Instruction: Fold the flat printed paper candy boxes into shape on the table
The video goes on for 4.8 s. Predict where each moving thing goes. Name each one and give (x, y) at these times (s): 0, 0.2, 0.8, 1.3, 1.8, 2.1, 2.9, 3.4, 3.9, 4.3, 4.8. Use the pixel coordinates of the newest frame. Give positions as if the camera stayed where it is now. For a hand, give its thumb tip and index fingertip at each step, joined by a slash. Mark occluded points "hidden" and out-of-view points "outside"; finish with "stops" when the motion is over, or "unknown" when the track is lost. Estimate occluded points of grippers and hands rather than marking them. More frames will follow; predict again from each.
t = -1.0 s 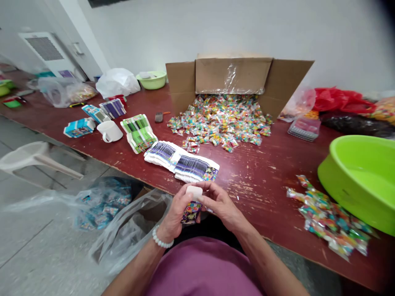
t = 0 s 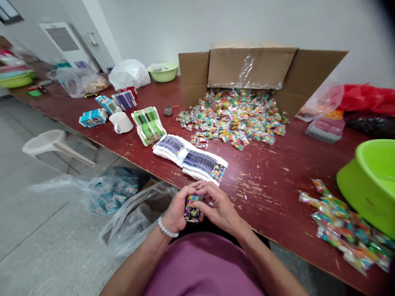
purple printed candy box: (193, 208) (180, 199) hidden hidden hidden hidden hidden hidden hidden hidden hidden
purple printed candy box: (218, 172) (218, 172) (216, 174) (218, 177) (226, 174) (225, 172) (229, 190) (229, 182) (228, 192) (224, 193) (222, 195)
left hand: (197, 189)/(206, 184) (179, 184)/(184, 179) (203, 179)/(205, 165) (213, 178)/(213, 167) (216, 175)/(216, 164) (216, 167)/(214, 176) (235, 195)/(240, 196) (235, 186)/(228, 175) (229, 182)/(226, 173) (225, 184)/(217, 169) (217, 175)/(228, 184)
right hand: (194, 203)/(193, 199) (197, 195)/(197, 182) (213, 172)/(221, 160) (218, 172)/(228, 165) (237, 165)/(236, 164) (240, 165)/(240, 165) (240, 175)/(233, 169) (237, 173)/(233, 174) (234, 176)/(231, 178) (229, 179)/(228, 181) (224, 181)/(221, 182)

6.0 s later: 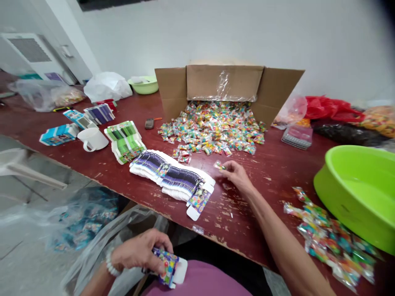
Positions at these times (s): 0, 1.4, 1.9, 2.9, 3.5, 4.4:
purple printed candy box: (167, 267) (183, 239) (184, 236) hidden hidden hidden
purple printed candy box: (199, 198) (199, 198) (199, 198) (200, 200) (199, 206) (189, 224)
left hand: (166, 275)/(170, 255) (185, 214)/(192, 206) (181, 205)/(197, 205) (124, 223)/(124, 214) (192, 216)/(190, 202) (203, 222)/(202, 224)
right hand: (218, 172)/(220, 170) (188, 219)/(189, 220) (186, 222)/(190, 224) (202, 199)/(210, 184) (209, 193)/(214, 191) (195, 214)/(196, 203)

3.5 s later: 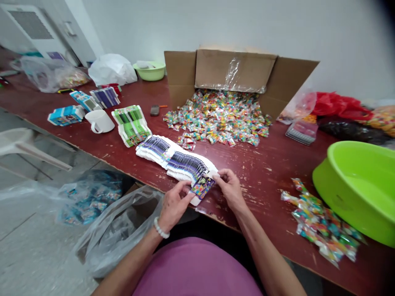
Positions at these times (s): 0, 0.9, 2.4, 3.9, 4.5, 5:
purple printed candy box: (202, 187) (195, 199) (193, 212) (196, 209) (193, 211) (199, 213)
left hand: (196, 194)/(194, 183) (208, 197)/(205, 200) unknown
right hand: (213, 175)/(217, 174) (201, 189)/(201, 181) (198, 191)/(198, 196) (202, 192)/(199, 193) (202, 197)/(200, 202) (212, 167)/(210, 167)

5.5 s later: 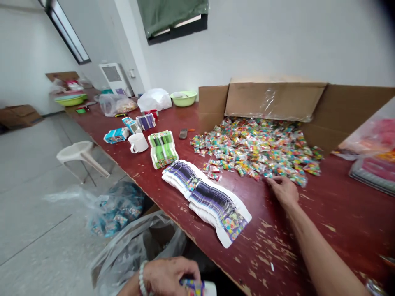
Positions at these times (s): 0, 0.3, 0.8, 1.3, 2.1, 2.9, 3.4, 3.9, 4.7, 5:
purple printed candy box: (194, 289) (201, 246) (211, 273) (209, 271) (212, 278) (181, 244) (151, 234) hidden hidden hidden
purple printed candy box: (234, 224) (234, 224) (234, 224) (234, 224) (234, 224) (234, 224) (234, 224) (234, 225) (228, 264) (229, 253)
small wrapped candy: (268, 176) (241, 216) (220, 253) hidden hidden hidden hidden hidden hidden hidden
left hand: outside/(196, 288) (203, 265)/(211, 248) (214, 247)/(229, 258) (208, 238)/(216, 232) (216, 247)/(226, 241) (183, 228)/(190, 216) (152, 221)/(156, 218) (165, 224)/(164, 214) outside (251, 275)/(249, 268)
right hand: (267, 177)/(271, 181) (251, 215)/(246, 214) (226, 254)/(222, 256) (225, 259)/(227, 251) (219, 258)/(220, 258) (235, 218)/(232, 209) (240, 217)/(246, 208) (246, 219)/(253, 220) (251, 269)/(245, 234) (249, 256)/(249, 264)

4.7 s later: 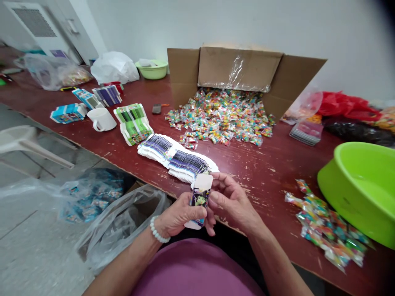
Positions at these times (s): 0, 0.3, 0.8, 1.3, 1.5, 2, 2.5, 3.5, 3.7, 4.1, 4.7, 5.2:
purple printed candy box: (199, 201) (202, 196) (206, 204) (203, 212) (197, 210) (198, 208) (198, 209) (193, 211) (194, 226) (193, 210) (189, 214) (187, 216)
left hand: (211, 213)/(215, 213) (214, 201)/(214, 200) (206, 199)/(203, 186) (203, 197)/(200, 184) (199, 188)/(210, 189) (199, 187)/(210, 193) (202, 200)/(203, 194) (193, 216)/(194, 195) (202, 232)/(206, 213) (203, 214)/(202, 200) (200, 205)/(200, 196) (193, 195)/(198, 192)
right hand: (212, 193)/(210, 176) (213, 189)/(213, 196) (215, 187)/(213, 190) (212, 193)/(211, 195) (208, 196)/(204, 198) (204, 189)/(205, 192) (223, 152)/(220, 150) (206, 195)/(200, 197) (201, 208)/(196, 210) (204, 191)/(205, 187) (199, 199)/(194, 200) (194, 202)/(195, 200)

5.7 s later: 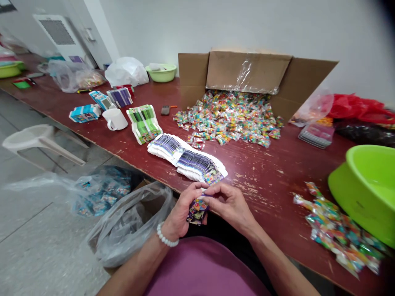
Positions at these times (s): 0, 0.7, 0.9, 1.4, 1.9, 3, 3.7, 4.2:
purple printed candy box: (197, 210) (190, 203) (187, 204) hidden hidden hidden hidden hidden
purple printed candy box: (213, 177) (213, 177) (213, 177) (213, 177) (214, 178) (207, 194) (210, 200) (204, 203)
left hand: (203, 189)/(210, 186) (193, 185)/(199, 177) (187, 183)/(194, 177) (147, 186)/(142, 180) (210, 187)/(211, 171) (219, 198)/(218, 202) (208, 190)/(208, 186) (201, 181)/(216, 190)
right hand: (203, 199)/(205, 198) (187, 221)/(194, 184) (187, 214)/(183, 185) (205, 143)/(203, 145) (218, 177)/(227, 174) (214, 190)/(215, 197) (217, 183)/(216, 187) unknown

